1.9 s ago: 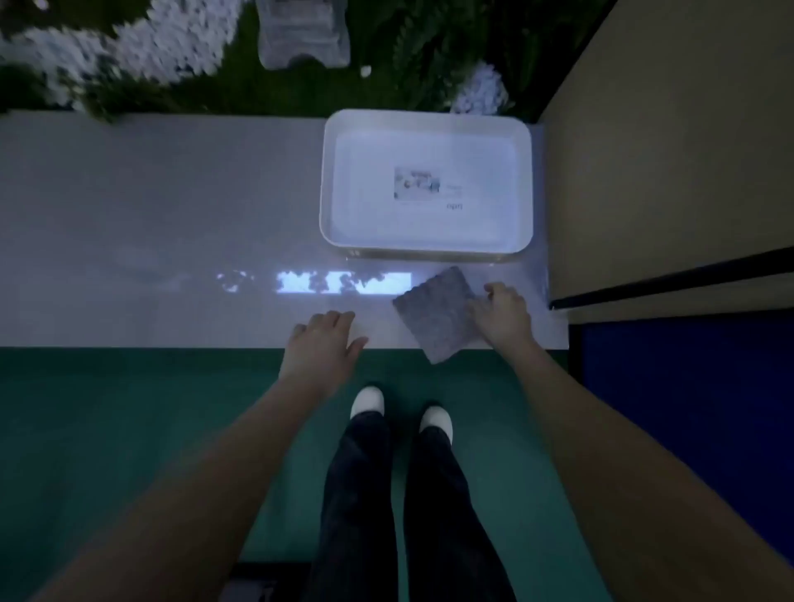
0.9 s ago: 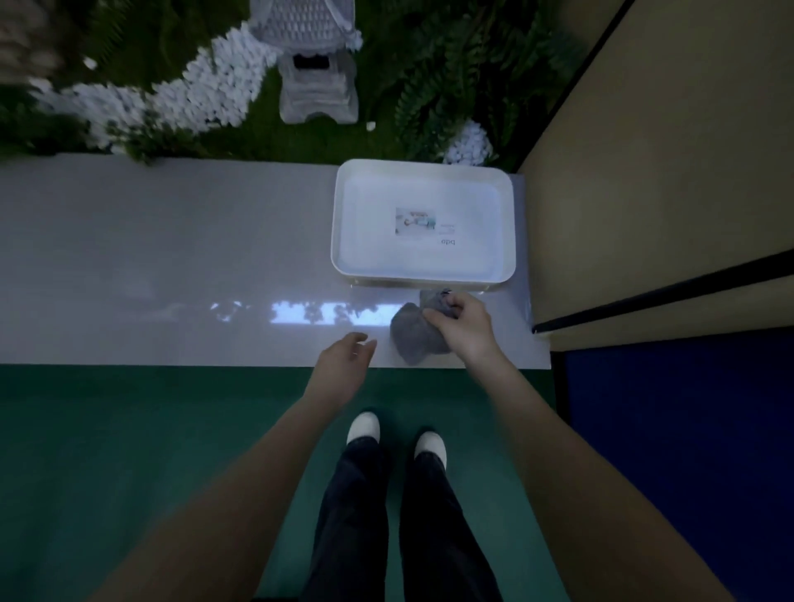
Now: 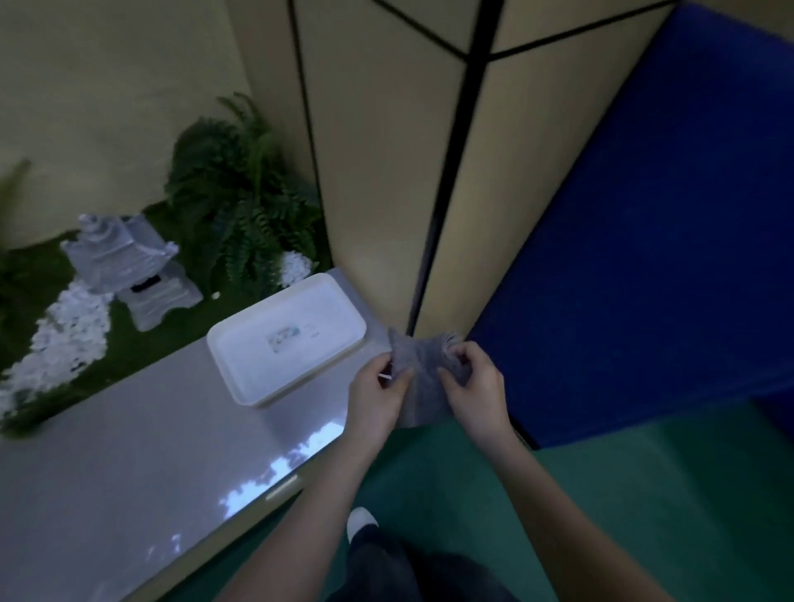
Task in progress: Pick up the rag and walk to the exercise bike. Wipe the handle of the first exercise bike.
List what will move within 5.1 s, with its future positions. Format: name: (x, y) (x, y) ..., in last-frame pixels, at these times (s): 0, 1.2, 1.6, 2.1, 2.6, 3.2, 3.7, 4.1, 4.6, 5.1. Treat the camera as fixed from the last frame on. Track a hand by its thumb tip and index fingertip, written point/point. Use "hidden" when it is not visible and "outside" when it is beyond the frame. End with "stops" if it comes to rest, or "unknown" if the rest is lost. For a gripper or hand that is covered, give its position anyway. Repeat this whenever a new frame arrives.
gray rag: (426, 376) outside outside outside outside hidden hidden hidden hidden hidden
left hand: (407, 370)/(412, 367) outside outside outside outside unknown
right hand: (442, 371)/(444, 363) outside outside outside outside unknown

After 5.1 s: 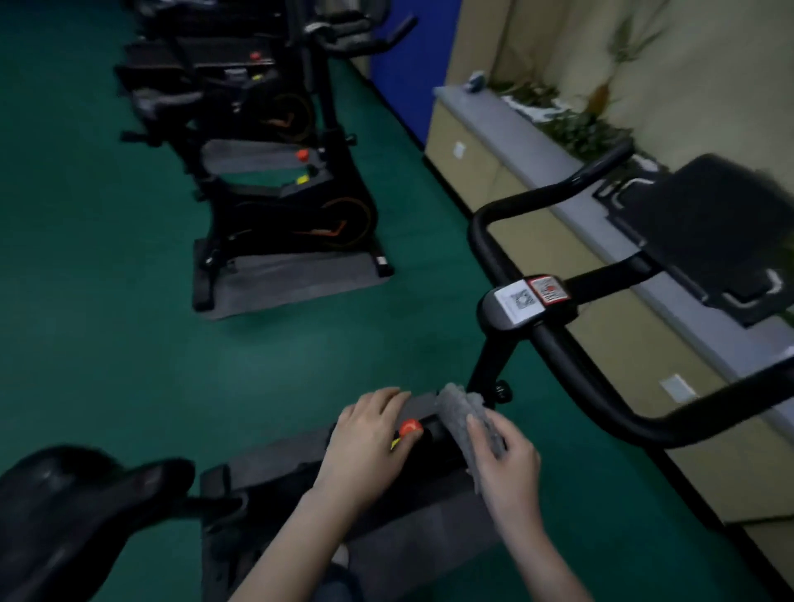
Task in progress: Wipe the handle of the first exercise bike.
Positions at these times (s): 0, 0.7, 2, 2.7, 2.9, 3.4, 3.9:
gray rag: (466, 422) (558, 329) (569, 337) (518, 392) (508, 366) (518, 373) (558, 402)
left hand: (421, 423)/(408, 385) (515, 337)/(525, 295) (517, 331)/(533, 291) (513, 325)/(534, 291) (510, 324)/(533, 289) (510, 325)/(531, 292) (557, 360)/(564, 337)
right hand: (469, 418)/(464, 412) (551, 339)/(561, 327) (557, 344)/(566, 337) (534, 383)/(530, 382) (522, 349)/(523, 350) (533, 362)/(536, 366) (575, 387)/(573, 394)

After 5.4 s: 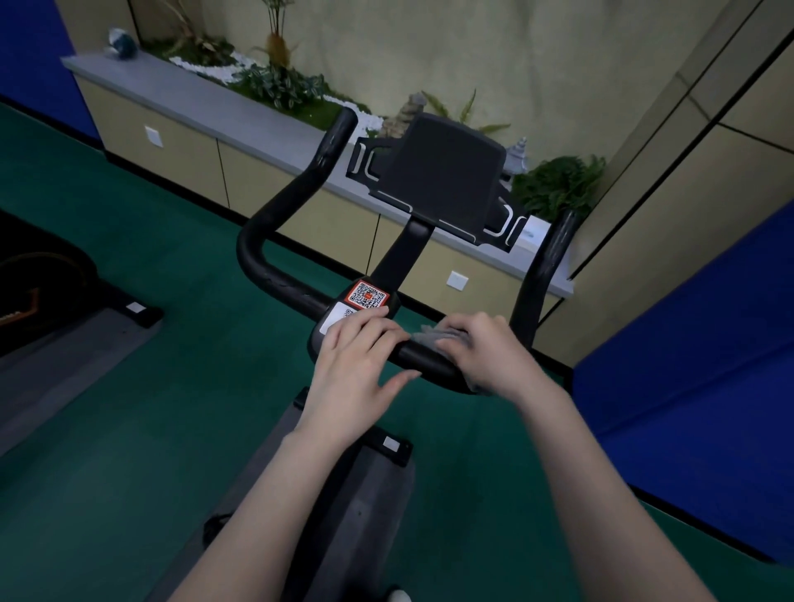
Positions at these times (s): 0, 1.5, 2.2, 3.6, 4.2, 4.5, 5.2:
gray rag: (444, 341) (524, 404) (468, 420) (536, 353) (524, 322) (503, 325) (497, 318)
left hand: (419, 370)/(406, 338) (419, 370)/(405, 338) (417, 370)/(404, 337) (501, 381)/(480, 369) (505, 379)/(480, 367) (504, 380)/(481, 368) (500, 383)/(478, 374)
right hand: (438, 335)/(431, 335) (540, 396)/(547, 395) (478, 399)/(482, 379) (519, 360)/(528, 344) (517, 333)/(512, 325) (496, 326)/(490, 330) (494, 325)/(490, 324)

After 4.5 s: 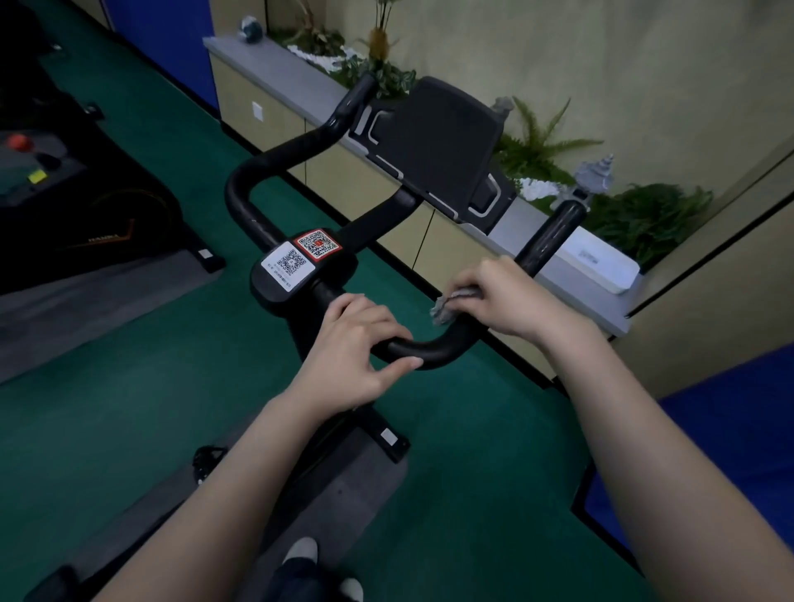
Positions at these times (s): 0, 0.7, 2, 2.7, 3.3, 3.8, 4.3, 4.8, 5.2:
gray rag: (453, 305) (450, 297) (457, 372) (513, 328) (519, 298) (543, 261) (522, 305) (483, 345) (480, 356)
left hand: (424, 355)/(413, 342) (420, 358)/(409, 347) (447, 360)/(441, 334) (484, 324)/(461, 304) (485, 321)/(466, 307) (488, 319)/(469, 305) stops
right hand: (445, 305)/(439, 308) (445, 304)/(443, 303) (469, 349)/(461, 331) (519, 308)/(524, 301) (510, 296)/(513, 287) (542, 258)/(547, 248) (522, 293)/(529, 291) (499, 319)/(487, 309) (482, 330)/(473, 312)

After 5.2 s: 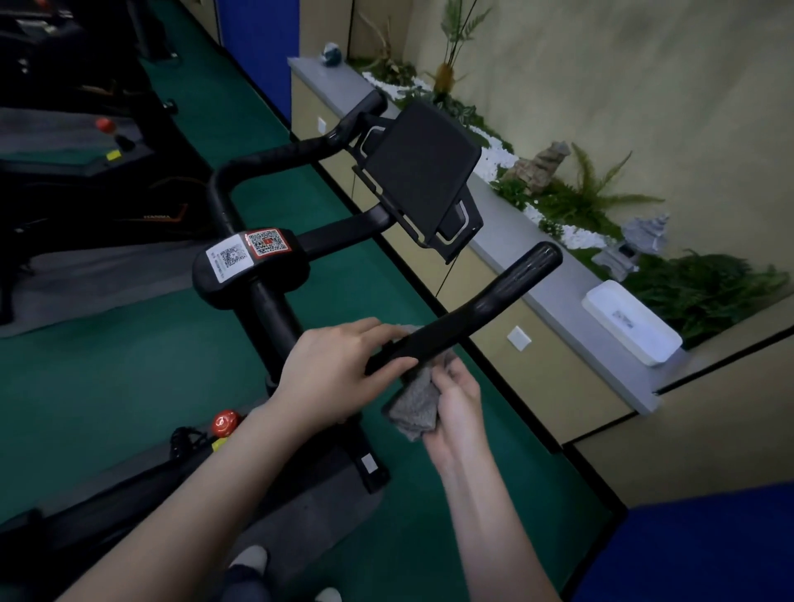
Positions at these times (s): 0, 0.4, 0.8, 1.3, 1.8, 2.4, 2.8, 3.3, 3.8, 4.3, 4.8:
gray rag: (418, 393) (419, 391) (449, 375) (508, 316) (492, 291) (451, 303) (457, 294) (483, 274) (565, 241) (544, 311) (504, 339)
left hand: (415, 353)/(409, 330) (417, 356)/(410, 331) (444, 342)/(431, 311) (451, 349)/(446, 315) (449, 348)/(447, 312) (450, 344)/(441, 310) (448, 346)/(437, 316) (478, 314)/(456, 284) (499, 307)/(495, 278) (501, 306)/(497, 278) (495, 310)/(488, 282)
right hand: (427, 366)/(421, 344) (427, 369)/(422, 341) (468, 350)/(471, 342) (511, 302)/(520, 297) (488, 282)/(487, 274) (436, 303)/(425, 303) (454, 291)/(450, 305) (488, 270)/(477, 279) (566, 246)/(552, 228) (558, 279)/(546, 270) (514, 307)/(505, 287)

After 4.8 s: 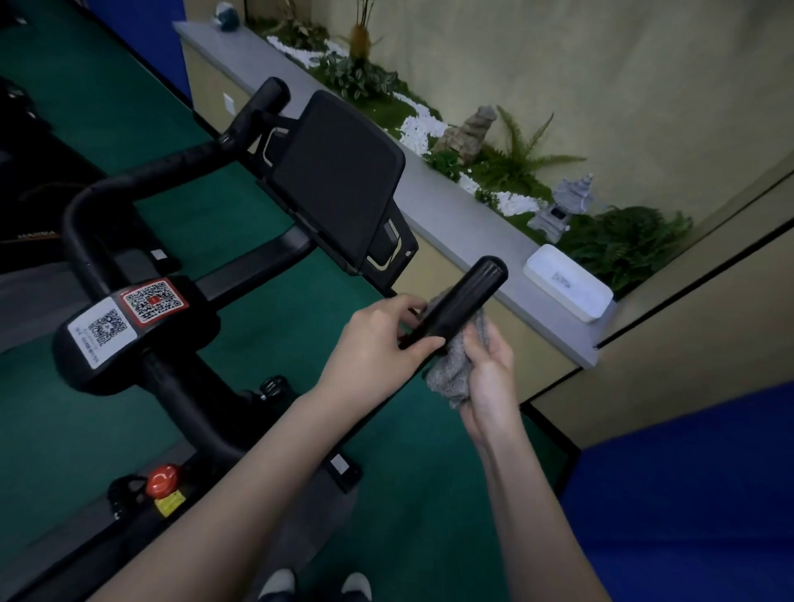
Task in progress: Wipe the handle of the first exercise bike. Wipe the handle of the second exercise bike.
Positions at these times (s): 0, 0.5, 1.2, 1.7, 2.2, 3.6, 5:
gray rag: (455, 361) (428, 404) (635, 514) outside (702, 442) (533, 210) (321, 96)
left hand: (443, 338)/(431, 304) (419, 360)/(407, 329) (563, 471)/(554, 435) outside/(643, 536) (623, 442)/(580, 401) (497, 224)/(464, 227) (321, 138)/(294, 151)
right hand: (462, 325)/(450, 303) (430, 373)/(419, 359) (651, 487)/(639, 475) outside (713, 426)/(696, 430) (532, 203)/(525, 201) (318, 95)/(309, 91)

